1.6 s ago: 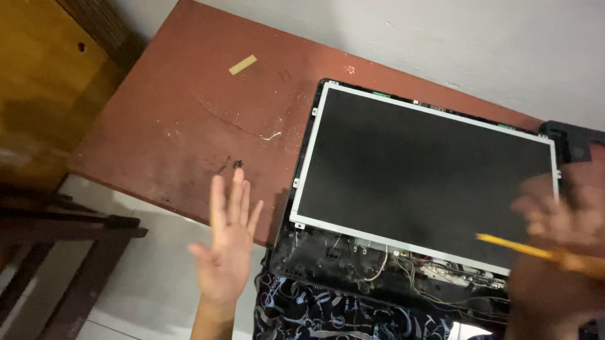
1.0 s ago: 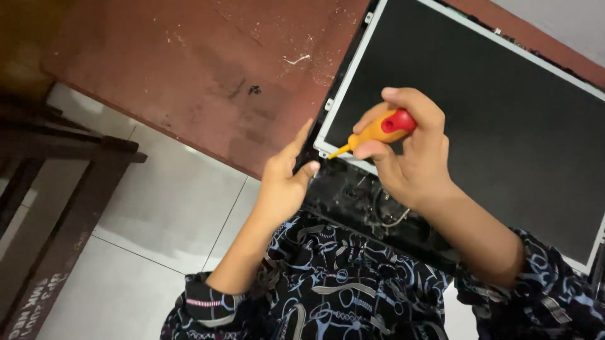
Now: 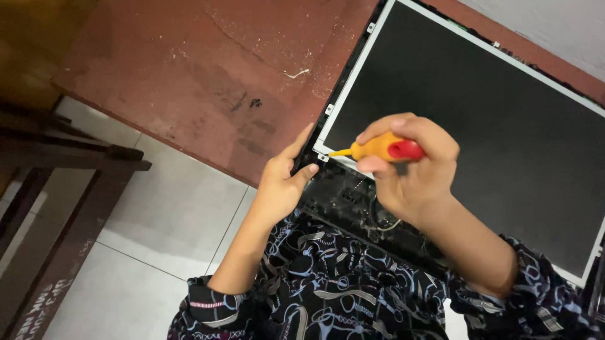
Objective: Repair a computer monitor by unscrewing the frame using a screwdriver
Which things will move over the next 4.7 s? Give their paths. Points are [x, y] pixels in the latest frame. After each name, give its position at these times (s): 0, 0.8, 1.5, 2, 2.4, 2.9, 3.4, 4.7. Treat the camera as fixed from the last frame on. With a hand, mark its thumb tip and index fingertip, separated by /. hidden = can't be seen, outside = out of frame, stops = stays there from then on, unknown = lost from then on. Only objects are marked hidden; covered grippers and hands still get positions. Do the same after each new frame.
yellow screwdriver with red cap: [378, 147] [366, 132] [358, 152] [317, 124] [371, 128] [370, 123] [334, 118] [348, 163]
left hand: [317, 170]/[313, 128] [316, 170]/[313, 128] [315, 168]/[309, 127] [338, 159]/[332, 155] [339, 163]/[338, 153] [330, 157]/[335, 152] [328, 155]/[327, 151] [332, 165]/[319, 160]
right hand: [354, 167]/[382, 133] [343, 140]/[373, 110] [346, 161]/[344, 134] [347, 143]/[328, 115] [342, 156]/[346, 126] [333, 156]/[339, 112] [329, 155]/[333, 142] [330, 163]/[321, 157]

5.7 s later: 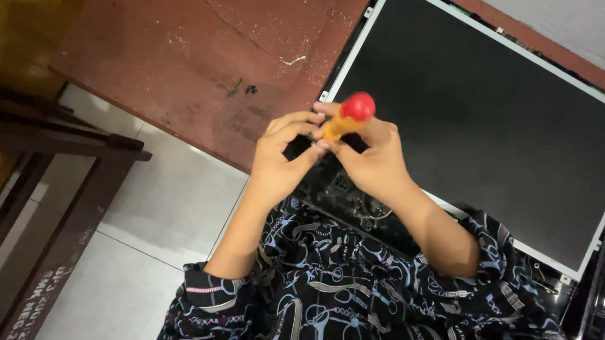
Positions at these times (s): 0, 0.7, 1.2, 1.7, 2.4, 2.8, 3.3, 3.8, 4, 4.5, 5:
yellow screwdriver with red cap: [344, 121] [331, 117] [350, 126] [334, 122] [352, 127] [356, 110] [338, 108] [348, 111] [351, 110] [346, 118] [360, 121]
right hand: [313, 144]/[316, 123] [322, 143]/[329, 128] [322, 145]/[317, 143] [327, 141]/[335, 121] [328, 143]/[328, 139] [321, 142]/[321, 131] [321, 141]/[321, 125] [322, 140]/[319, 113] [325, 139]/[317, 114] [328, 142]/[317, 123] [320, 140]/[322, 137]

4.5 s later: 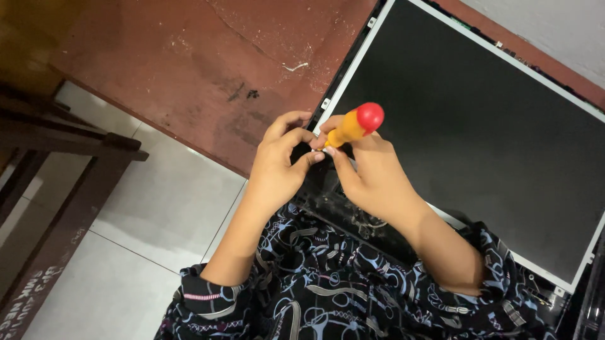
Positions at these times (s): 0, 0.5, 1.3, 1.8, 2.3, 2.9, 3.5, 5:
yellow screwdriver with red cap: [350, 127] [362, 131] [423, 118] [416, 132] [418, 146] [421, 133] [421, 115] [311, 126]
left hand: [327, 155]/[317, 146] [325, 154]/[317, 148] [310, 177]/[305, 159] [261, 90]/[262, 79] [257, 85]/[262, 63] [248, 105]/[235, 69] [228, 108]/[218, 72] [346, 112]/[317, 110]
right hand: [330, 151]/[320, 132] [323, 148]/[325, 145] [378, 128]/[386, 112] [370, 145]/[379, 129] [371, 157]/[379, 144] [376, 148]/[387, 133] [377, 133]/[385, 117] [336, 151]/[323, 138]

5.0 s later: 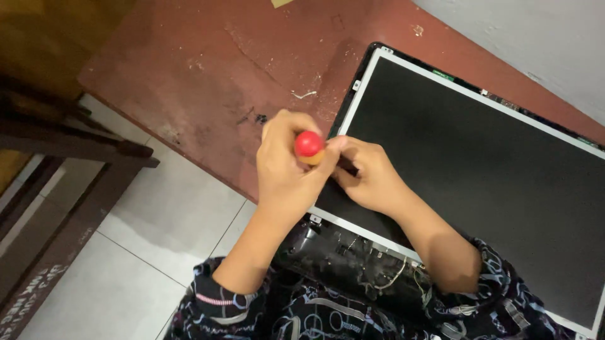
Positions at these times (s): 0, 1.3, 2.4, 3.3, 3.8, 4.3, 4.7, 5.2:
yellow screwdriver with red cap: [310, 150] [324, 169] [323, 155] [334, 148] [331, 163] [328, 157] [319, 149] [320, 132]
left hand: [343, 141]/[314, 138] [339, 181]/[334, 163] [340, 170]/[320, 161] [338, 170]/[328, 159] [338, 176]/[324, 167] [340, 175]/[324, 165] [331, 173]/[319, 158] [328, 162]/[320, 154]
right hand: [335, 174]/[323, 160] [322, 168]/[319, 170] [316, 179]/[322, 168] [322, 168]/[322, 172] [323, 168]/[322, 177] [321, 166]/[324, 174] [321, 173]/[324, 167] [327, 169]/[322, 167]

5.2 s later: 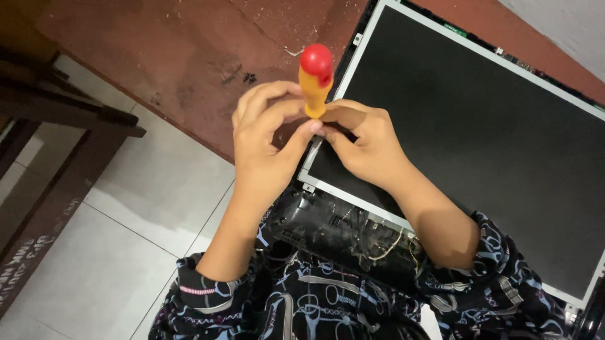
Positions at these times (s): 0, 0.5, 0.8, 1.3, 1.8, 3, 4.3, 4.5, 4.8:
yellow screwdriver with red cap: [315, 87] [342, 88] [343, 97] [352, 72] [375, 64] [399, 51] [399, 59] [386, 93] [380, 95]
opened computer monitor: [458, 170] [458, 170] [458, 170] [458, 170] [458, 170] [458, 170] [449, 198] [449, 197] [442, 195]
tiny dark screw: hidden hidden hidden [314, 131] [313, 129] [239, 59] hidden hidden hidden
left hand: [323, 121]/[314, 111] [335, 124]/[327, 104] [335, 122]/[327, 114] [298, 125]/[304, 122] [310, 133]/[306, 128] [242, 73]/[236, 52] [311, 242]/[289, 189] [315, 240]/[295, 191] [317, 239]/[299, 190]
right hand: [322, 130]/[317, 128] [322, 131]/[319, 131] [323, 136]/[321, 132] [322, 117]/[324, 124] [329, 114]/[325, 113] [366, 95]/[358, 83] [337, 104]/[331, 93] [327, 117]/[319, 109] [327, 121]/[318, 112]

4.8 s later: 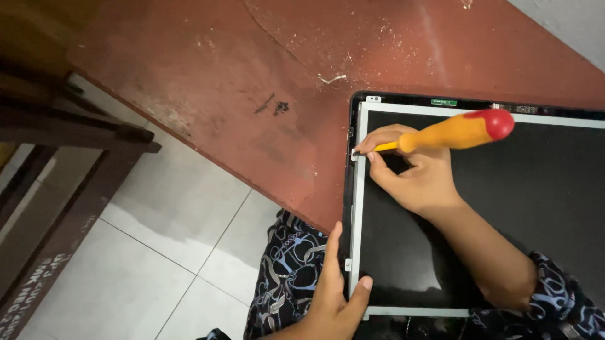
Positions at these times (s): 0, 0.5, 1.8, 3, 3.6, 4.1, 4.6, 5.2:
yellow screwdriver with red cap: [437, 136] [386, 101] [382, 120] [379, 121] [381, 131] [367, 137] [381, 122] [365, 119]
left hand: [364, 283]/[343, 228] [383, 147]/[389, 65] [392, 152]/[381, 133] [374, 139]/[373, 129] [388, 149]/[372, 135] [385, 150]/[373, 132] [382, 147]/[369, 139] [375, 146]/[357, 134]
right hand: [374, 159]/[367, 151] [366, 158]/[371, 140] [369, 144]/[368, 147] [367, 145]/[364, 141] [361, 150]/[363, 138] [361, 145]/[365, 147] [363, 144]/[365, 145] [359, 143]/[363, 141]

